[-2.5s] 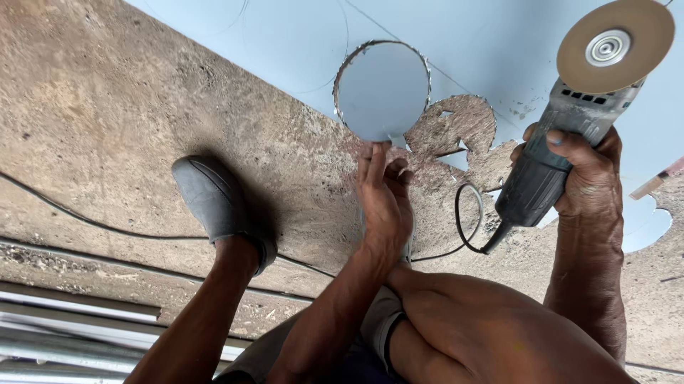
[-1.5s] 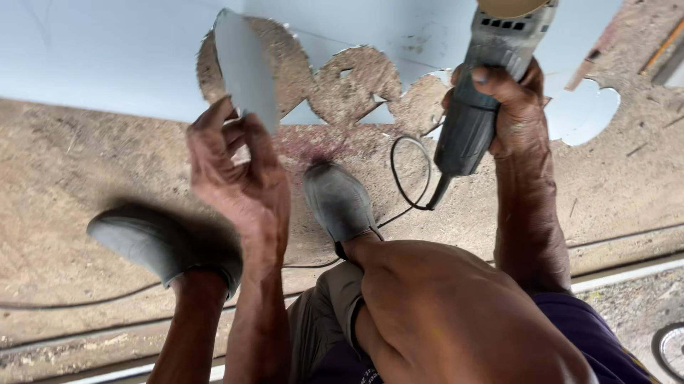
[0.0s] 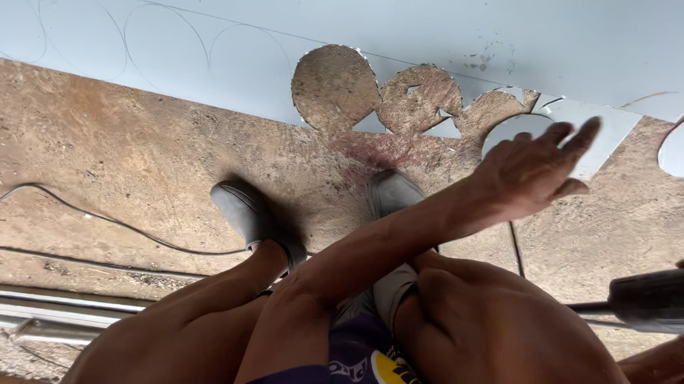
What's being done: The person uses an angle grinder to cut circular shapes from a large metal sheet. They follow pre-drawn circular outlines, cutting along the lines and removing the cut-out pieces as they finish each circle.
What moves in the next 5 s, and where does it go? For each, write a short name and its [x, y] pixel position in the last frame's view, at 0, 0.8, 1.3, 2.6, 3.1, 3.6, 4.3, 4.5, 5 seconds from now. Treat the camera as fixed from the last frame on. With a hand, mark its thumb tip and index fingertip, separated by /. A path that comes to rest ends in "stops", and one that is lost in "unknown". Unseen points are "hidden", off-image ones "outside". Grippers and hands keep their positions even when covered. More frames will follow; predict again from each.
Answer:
angle grinder: hidden [570, 106] [563, 131] hidden hidden [292, 219] [245, 181] [242, 175] [242, 170]
left hand: [583, 191]/[589, 121] [286, 191]/[272, 186] [294, 205]/[287, 196] [340, 73]/[344, 67] [287, 334]/[326, 321] [198, 234]/[256, 198] [170, 201]/[220, 166] [166, 193]/[213, 157] [169, 190]/[214, 153]

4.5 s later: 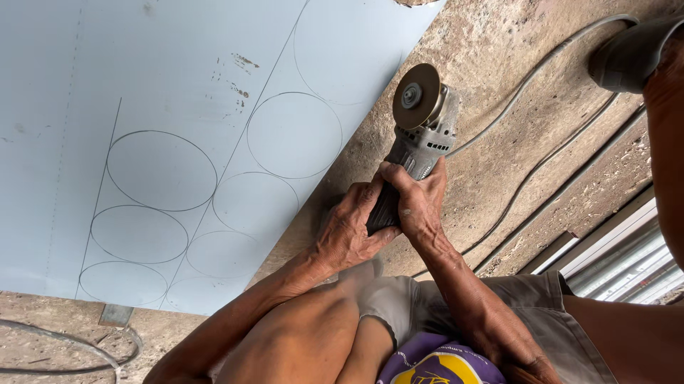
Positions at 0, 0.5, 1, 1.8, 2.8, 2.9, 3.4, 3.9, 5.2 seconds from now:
angle grinder: [414, 150] [409, 146] [409, 145] [410, 143] [409, 144] [409, 144] [407, 150] [404, 147] [397, 154]
left hand: [396, 233]/[380, 170] [396, 227]/[379, 164] [395, 226]/[378, 165] [393, 226]/[375, 165] [390, 223]/[374, 166] [388, 222]/[374, 166] [386, 229]/[371, 170] [386, 226]/[369, 167] [376, 231]/[361, 175]
right hand: [387, 168]/[412, 152] [385, 165]/[408, 146] [384, 162]/[409, 143] [383, 160]/[408, 143] [380, 157]/[408, 147] [380, 157]/[408, 146] [377, 163]/[408, 151] [375, 161]/[406, 153] [369, 166]/[399, 152]

